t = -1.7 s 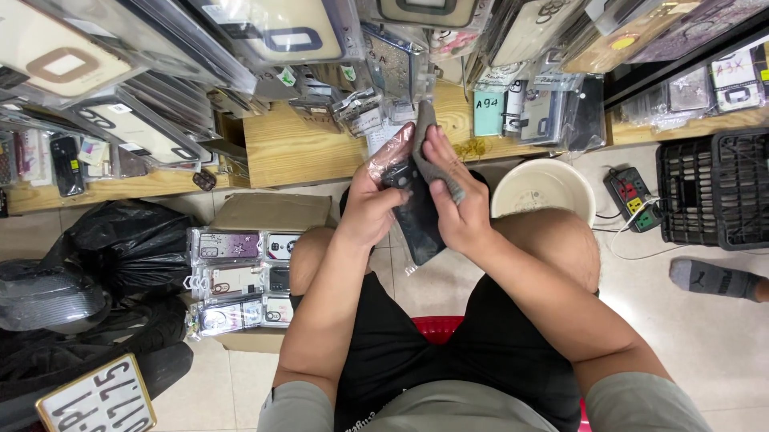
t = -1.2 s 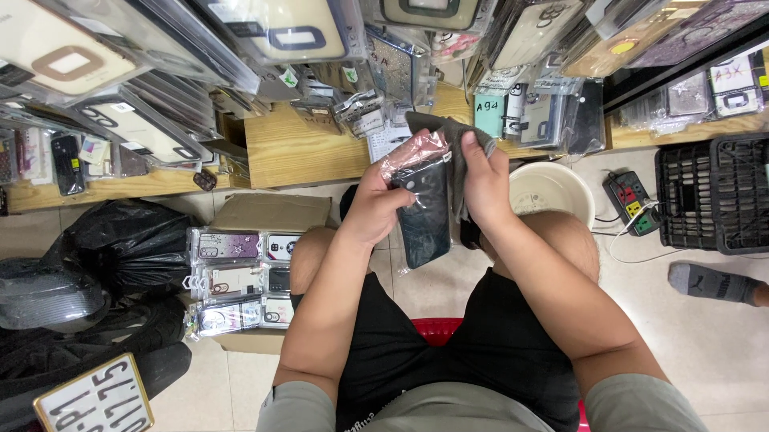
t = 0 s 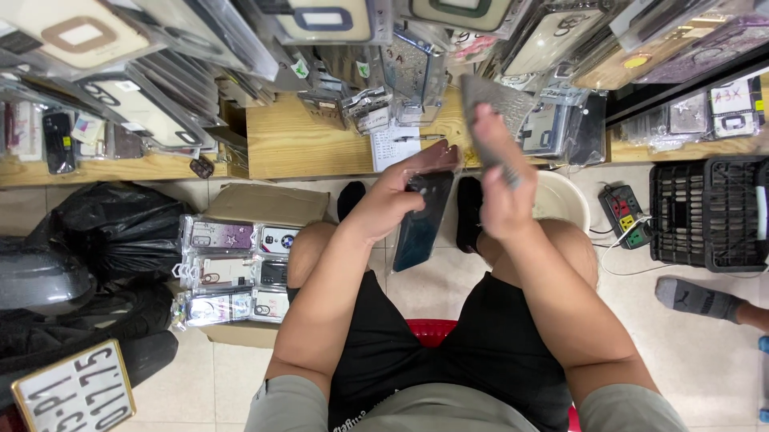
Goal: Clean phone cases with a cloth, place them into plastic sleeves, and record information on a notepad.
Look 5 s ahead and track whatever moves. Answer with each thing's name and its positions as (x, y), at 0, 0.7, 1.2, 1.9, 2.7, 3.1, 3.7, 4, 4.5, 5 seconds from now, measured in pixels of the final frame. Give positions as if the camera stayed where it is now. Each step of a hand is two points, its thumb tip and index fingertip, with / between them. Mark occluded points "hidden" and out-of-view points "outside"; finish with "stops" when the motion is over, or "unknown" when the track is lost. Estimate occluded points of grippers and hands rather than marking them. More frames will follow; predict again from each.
dark phone case in clear plastic sleeve: (422, 214) (409, 221) (411, 207) (416, 219) (433, 221) (428, 211) (429, 206) (420, 190) (372, 171) (371, 156)
gray cleaning cloth: (490, 120) (443, 167) (485, 139) (431, 150) (471, 148) (477, 140) (473, 145) (444, 153) (426, 180) (441, 190)
left hand: (425, 208)/(449, 152) (410, 209)/(421, 158) (408, 200)/(415, 141) (411, 207)/(416, 162) (440, 204)/(448, 144) (428, 197)/(434, 131) (425, 189)/(427, 139) (422, 166)/(418, 132) (348, 153)/(335, 120) (341, 150)/(334, 125)
right hand: (497, 169)/(473, 121) (459, 189)/(436, 161) (502, 144)/(482, 133) (438, 186)/(423, 157) (485, 139)/(471, 134) (491, 168)/(468, 130) (492, 133)/(472, 131) (446, 169)/(434, 139) (423, 180)/(420, 202) (443, 156)/(430, 177)

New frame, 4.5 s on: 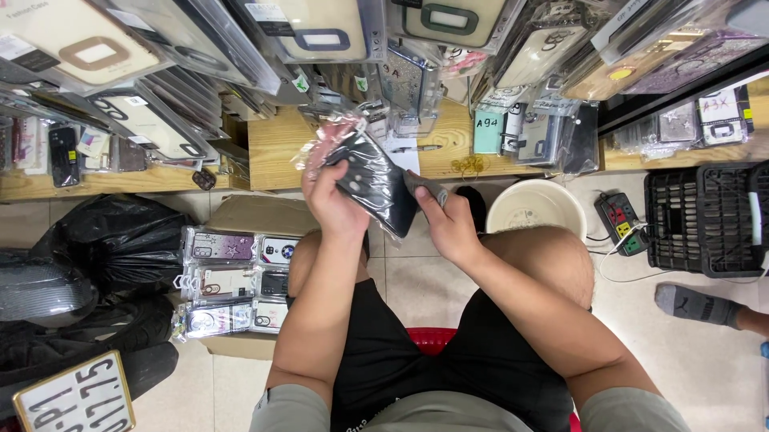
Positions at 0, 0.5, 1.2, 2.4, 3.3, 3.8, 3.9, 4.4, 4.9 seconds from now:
dark phone case in clear plastic sleeve: (370, 180) (369, 166) (405, 205) (392, 153) (411, 171) (406, 169) (399, 163) (384, 146) (351, 149)
gray cleaning cloth: (423, 188) (438, 198) (416, 169) (400, 187) (468, 143) (413, 168) (410, 172) (400, 190) (398, 201)
left hand: (347, 163)/(334, 132) (341, 161)/(333, 136) (378, 152)/(406, 144) (359, 159)/(372, 148) (399, 155)/(404, 135) (361, 155)/(408, 137) (363, 156)/(403, 141) (366, 151)/(372, 138) (322, 136)/(332, 122)
right hand: (420, 189)/(417, 211) (439, 165)/(428, 186) (393, 215)/(384, 168) (390, 230)/(373, 198) (486, 166)/(464, 108) (403, 226)/(382, 178) (402, 231)/(380, 187) (401, 245)/(377, 223) (404, 242)/(392, 239)

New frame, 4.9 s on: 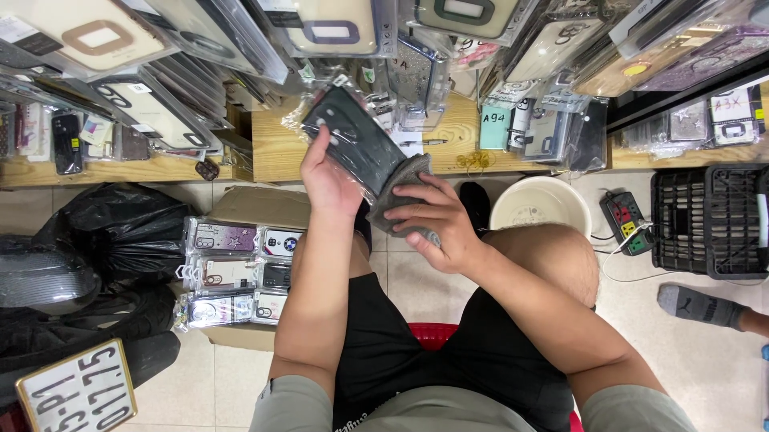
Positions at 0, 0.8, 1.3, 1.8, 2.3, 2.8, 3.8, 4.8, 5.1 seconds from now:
dark phone case in clear plastic sleeve: (356, 142) (401, 129) (390, 129) (413, 143) (365, 123) (402, 137) (373, 147) (441, 182) (405, 155)
gray cleaning cloth: (402, 196) (483, 160) (472, 162) (496, 143) (441, 172) (480, 158) (419, 187) (474, 129) (453, 163)
left hand: (327, 128)/(337, 113) (410, 151)/(410, 152) (400, 144)/(401, 139) (430, 157)/(431, 159) (382, 135)/(385, 134) (416, 151)/(423, 161) (356, 134)/(351, 124) (435, 167)/(450, 140) (386, 149)/(405, 137)
right hand: (408, 237)/(396, 234) (490, 143)/(481, 135) (472, 181)/(467, 137) (513, 140)/(501, 101) (453, 175)/(447, 138) (493, 149)/(481, 114) (412, 207)/(405, 186) (489, 127)/(474, 91) (437, 211)/(425, 163)

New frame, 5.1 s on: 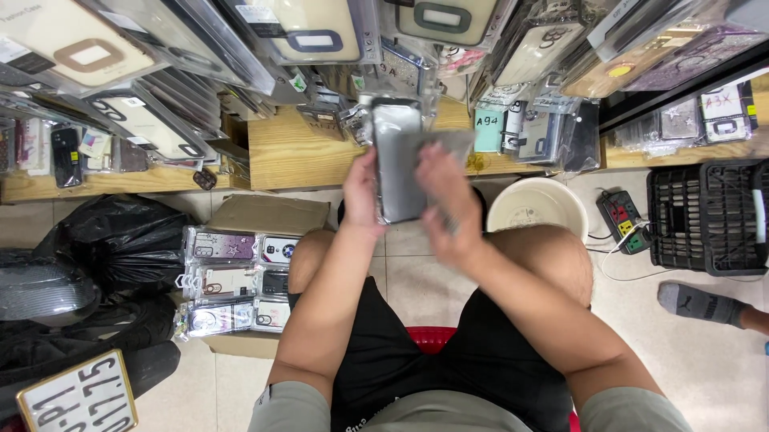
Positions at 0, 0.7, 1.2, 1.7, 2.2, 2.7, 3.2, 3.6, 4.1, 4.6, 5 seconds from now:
dark phone case in clear plastic sleeve: (396, 158) (428, 193) (398, 157) (394, 159) (433, 187) (396, 160) (425, 169) (384, 154) (362, 144) (409, 138) (433, 198)
gray cleaning cloth: (442, 166) (444, 142) (465, 153) (419, 173) (490, 138) (471, 145) (470, 134) (430, 183) (432, 178) (406, 176) (454, 130)
left hand: (378, 153)/(397, 141) (437, 195)/(426, 138) (383, 171)/(381, 121) (380, 177)/(387, 136) (408, 195)/(419, 144) (380, 174)/(377, 127) (419, 182)/(412, 129) (381, 173)/(363, 119) (348, 146)/(327, 109) (347, 162)/(400, 139) (433, 200)/(425, 146)
right hand: (428, 213)/(415, 166) (438, 161)/(442, 112) (470, 182)/(462, 136) (412, 216)/(402, 172) (516, 127)/(516, 125) (499, 100)/(471, 99) (465, 143)/(463, 120) (419, 186)/(411, 159) (427, 192)/(417, 166) (392, 226)/(377, 180) (443, 161)/(440, 114)

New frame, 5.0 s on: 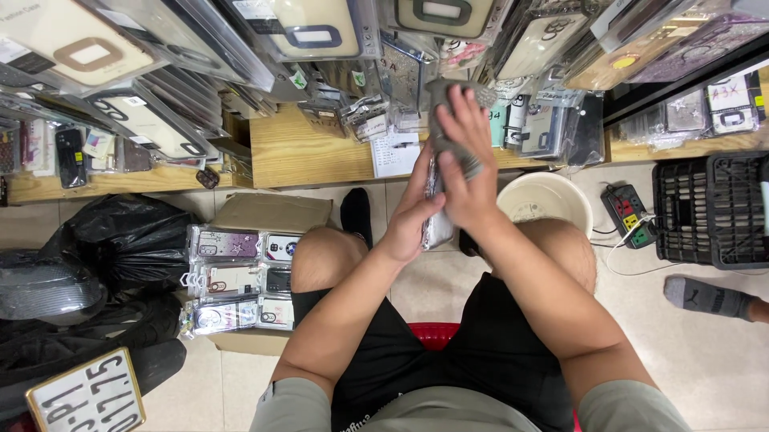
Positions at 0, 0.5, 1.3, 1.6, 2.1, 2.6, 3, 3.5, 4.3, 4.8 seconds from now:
dark phone case in clear plastic sleeve: (434, 192) (365, 127) (422, 187) (407, 207) (411, 185) (416, 189) (415, 207) (425, 222) (400, 171) (432, 194)
gray cleaning cloth: (454, 122) (387, 181) (448, 132) (420, 154) (433, 156) (438, 137) (416, 142) (420, 152) (428, 146) (457, 143)
left hand: (434, 194)/(425, 140) (335, 131)/(332, 90) (418, 196)/(414, 123) (410, 186)/(431, 159) (421, 179)/(426, 161) (413, 173)/(418, 134) (413, 181)/(419, 135) (424, 197)/(425, 153) (418, 190)/(415, 126) (420, 203)/(435, 133)
right hand: (444, 154)/(440, 107) (370, 222)/(362, 184) (447, 163)/(438, 114) (411, 198)/(396, 154) (433, 172)/(418, 142) (437, 183)/(422, 134) (407, 185)/(395, 150) (407, 207)/(388, 183) (418, 176)/(411, 139) (477, 127)/(465, 123)

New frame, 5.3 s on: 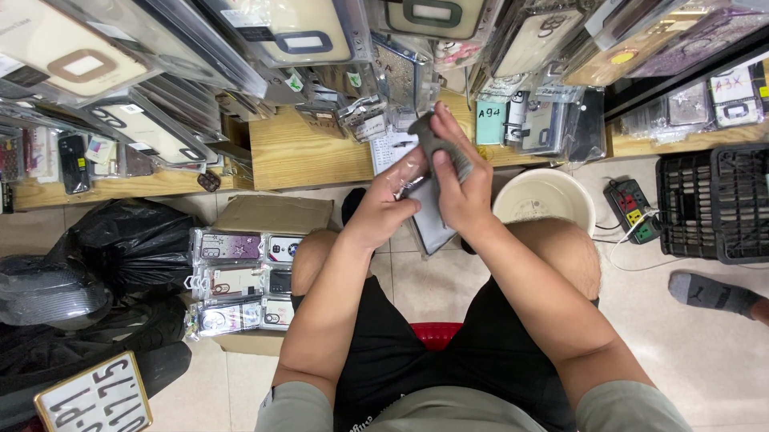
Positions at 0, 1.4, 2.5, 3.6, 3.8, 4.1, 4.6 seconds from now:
dark phone case in clear plastic sleeve: (428, 204) (418, 208) (425, 210) (416, 228) (415, 242) (420, 224) (408, 205)
gray cleaning cloth: (437, 150) (430, 151) (429, 143) (410, 159) (406, 167) (418, 152) (459, 147)
left hand: (420, 207)/(429, 143) (406, 183)/(398, 136) (411, 204)/(417, 143) (405, 202)/(410, 148) (407, 205)/(410, 154) (404, 208)/(406, 162) (392, 193)/(393, 131)
right hand: (439, 150)/(434, 117) (435, 170)/(418, 154) (426, 168)/(420, 136) (397, 209)/(382, 177) (394, 223)/(372, 194) (423, 192)/(405, 174) (474, 133)/(471, 127)

